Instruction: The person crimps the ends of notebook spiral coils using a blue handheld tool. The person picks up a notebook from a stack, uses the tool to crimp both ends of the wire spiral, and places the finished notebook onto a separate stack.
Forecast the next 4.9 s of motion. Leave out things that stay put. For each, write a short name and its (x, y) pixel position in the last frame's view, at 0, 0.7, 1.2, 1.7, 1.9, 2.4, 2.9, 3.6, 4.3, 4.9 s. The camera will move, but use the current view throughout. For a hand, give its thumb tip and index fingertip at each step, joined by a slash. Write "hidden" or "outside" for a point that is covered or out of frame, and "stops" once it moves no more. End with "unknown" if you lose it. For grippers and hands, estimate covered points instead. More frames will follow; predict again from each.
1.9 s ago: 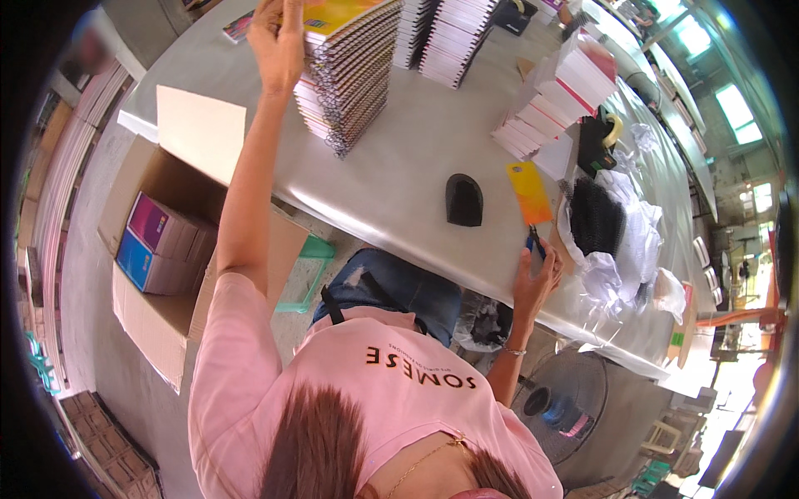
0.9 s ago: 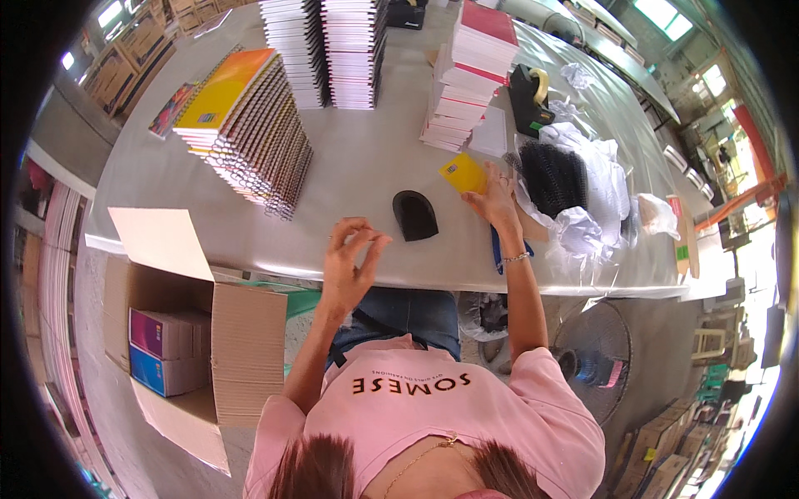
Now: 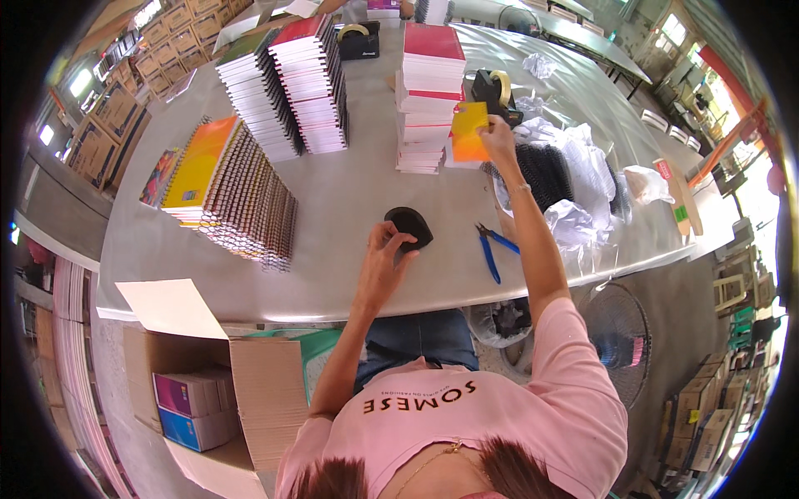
yellow-orange notebook: (469, 131) (457, 135) (433, 261) (428, 270) (403, 270) (402, 270) (398, 266) (397, 267) (400, 260) (379, 270)
black spiral coil: hidden hidden hidden hidden hidden hidden (540, 178) (459, 262) (451, 249) (444, 280)
left hand: (415, 254)/(411, 240) (415, 246)/(409, 230) (424, 266)/(435, 238) (405, 273)/(422, 257) (393, 277)/(408, 256) (438, 275)/(414, 259) (430, 269)/(412, 260) (431, 271)/(415, 259) (416, 261)/(400, 237) (385, 276)/(360, 251)
right hand: (475, 127)/(485, 117) (464, 125)/(477, 120) (451, 261)/(444, 243) (462, 255)/(461, 223) (515, 198)/(524, 177) (542, 182)/(546, 179) (549, 188)/(549, 179) (447, 269)/(449, 256) (449, 253)/(447, 249) (423, 247)/(416, 223)

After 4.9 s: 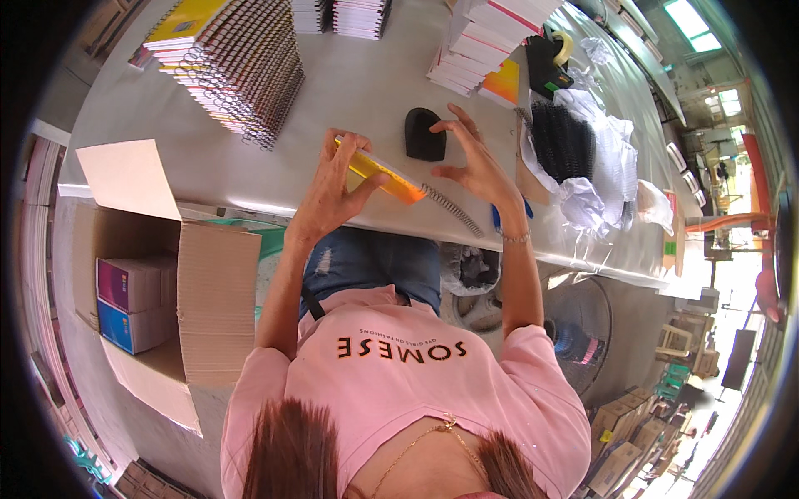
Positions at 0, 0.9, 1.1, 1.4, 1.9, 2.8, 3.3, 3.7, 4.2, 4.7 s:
black rubber pad: (424, 133) (441, 172) (441, 176) (452, 172) (439, 190) (433, 182) (434, 180) (432, 170) (453, 146) (453, 146)
yellow-orange notebook: (381, 173) (382, 177) (383, 178) (384, 179) (384, 179) (398, 189) (404, 194) (410, 196) (423, 179) (420, 175)
black spiral coil: (451, 208) (430, 210) (440, 213) (422, 203) (425, 207) (422, 204) (423, 203) (420, 197) (431, 170) (430, 159)
left hand: (386, 182)/(369, 146) (397, 195)/(365, 145) (398, 195)/(365, 142) (400, 199)/(367, 139) (404, 197)/(363, 127) (410, 209)/(382, 140) (415, 214)/(392, 146) (416, 210)/(395, 146) (401, 176)/(388, 154) (392, 169)/(390, 158)
right hand: (435, 166)/(437, 138) (435, 199)/(449, 183) (443, 201)/(449, 179) (447, 205)/(450, 185) (452, 207)/(448, 187) (448, 216)/(440, 195) (442, 215)/(437, 193) (436, 194)/(437, 179) (472, 177)/(503, 146) (492, 205)/(517, 182)

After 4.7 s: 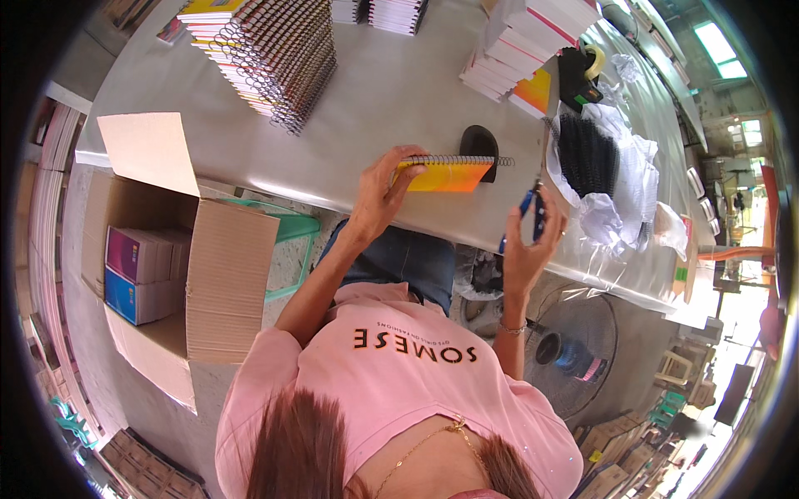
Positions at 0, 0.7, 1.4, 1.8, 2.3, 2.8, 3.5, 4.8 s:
blue-handled pliers: (532, 212) (441, 212) (444, 208) (436, 208) (432, 206) (419, 205) (412, 206) (527, 189)
yellow-orange notebook: (446, 175) (445, 179) (447, 175) (444, 174) (441, 173) (435, 169) (428, 166) (427, 178)
black spiral coil: (457, 160) (456, 166) (453, 161) (447, 158) (440, 157) (433, 151) (426, 143) (426, 167)
left hand: (419, 165)/(417, 154) (423, 172)/(419, 169) (424, 172)/(420, 174) (415, 172)/(414, 165) (409, 175)/(409, 163) (402, 175)/(394, 170) (395, 171)/(381, 175) (397, 184)/(396, 165)
right hand: (514, 212)/(540, 192) (428, 217)/(456, 190) (424, 219)/(448, 194) (417, 222)/(441, 196) (415, 220)/(438, 194) (405, 223)/(426, 196) (400, 224)/(420, 195) (434, 177)/(437, 157)

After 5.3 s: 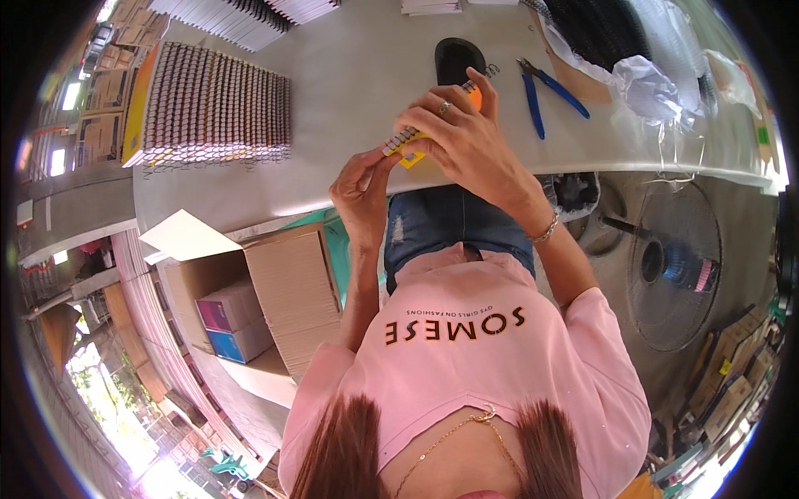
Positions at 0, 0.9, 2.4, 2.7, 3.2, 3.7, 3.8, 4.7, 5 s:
blue-handled pliers: (539, 89) (539, 89) (547, 118) (439, 174) (435, 173) (438, 173) (500, 142) (561, 99) (558, 87)
yellow-orange notebook: (431, 127) (452, 117) (460, 117) (458, 114) (454, 112) (450, 111) (405, 106) (135, 109) (146, 116)
black spiral coil: (431, 116) (458, 97) (461, 103) (457, 96) (451, 93) (444, 94) (397, 82) (146, 99) (155, 110)
left hand: (391, 157)/(388, 150) (388, 153)/(391, 147) (420, 135)/(416, 121) (413, 137)/(413, 116) (402, 141)/(408, 117) (396, 143)/(395, 122) (356, 133)/(348, 118) (131, 51)/(160, 34) (152, 58)/(180, 43)
right hand: (420, 139)/(405, 128) (419, 144)/(397, 138) (521, 142)/(550, 99) (443, 215)/(452, 150) (436, 211)/(447, 149) (462, 188)/(440, 169) (501, 161)/(498, 122) (555, 108)/(566, 85) (534, 72)/(537, 55)

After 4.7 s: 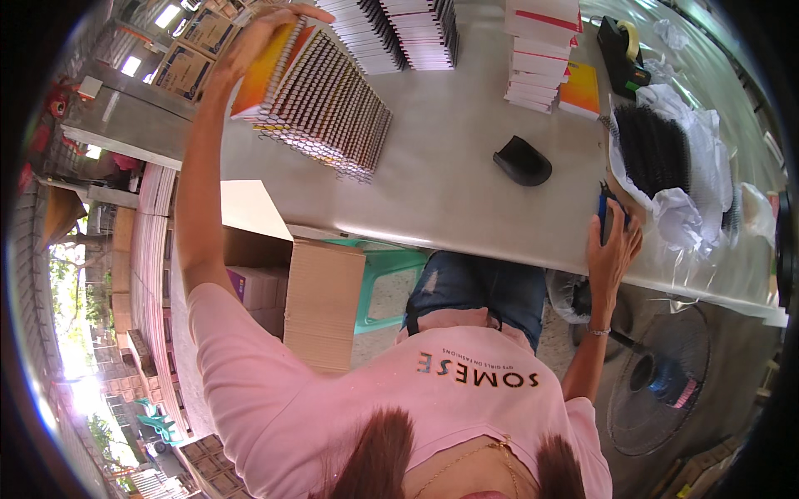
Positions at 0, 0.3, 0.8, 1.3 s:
yellow-orange notebook: (263, 69) (268, 80) (293, 61) (293, 61)
yellow-orange notebook: (579, 87) (579, 87) (582, 87) (566, 168)
left hand: (284, 16)/(312, 17) (297, 33)/(323, 36) (295, 28)/(322, 15) (497, 139)/(519, 137)
right hand: (599, 218)/(613, 201) (592, 184)/(598, 170) (579, 109)/(576, 94) (607, 154)/(599, 139)

